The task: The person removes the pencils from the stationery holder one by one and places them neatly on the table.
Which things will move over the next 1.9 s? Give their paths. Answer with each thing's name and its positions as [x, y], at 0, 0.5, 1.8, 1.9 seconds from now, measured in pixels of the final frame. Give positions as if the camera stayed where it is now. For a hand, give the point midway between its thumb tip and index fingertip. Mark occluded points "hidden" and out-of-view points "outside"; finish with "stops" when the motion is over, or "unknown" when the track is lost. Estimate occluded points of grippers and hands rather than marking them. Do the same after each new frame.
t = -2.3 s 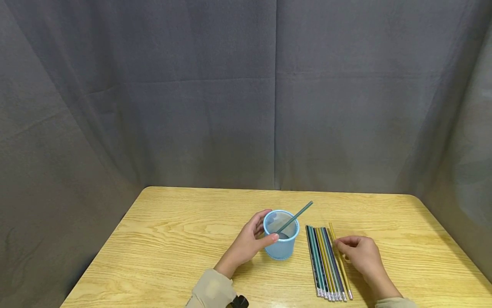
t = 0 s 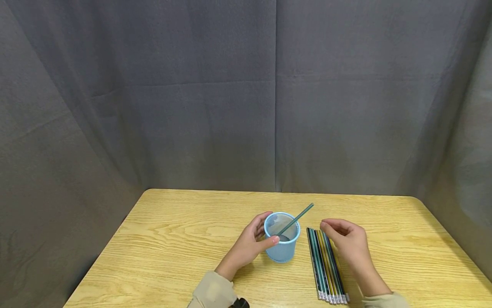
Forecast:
right hand: [318, 218] [309, 215] [293, 216] [293, 215]

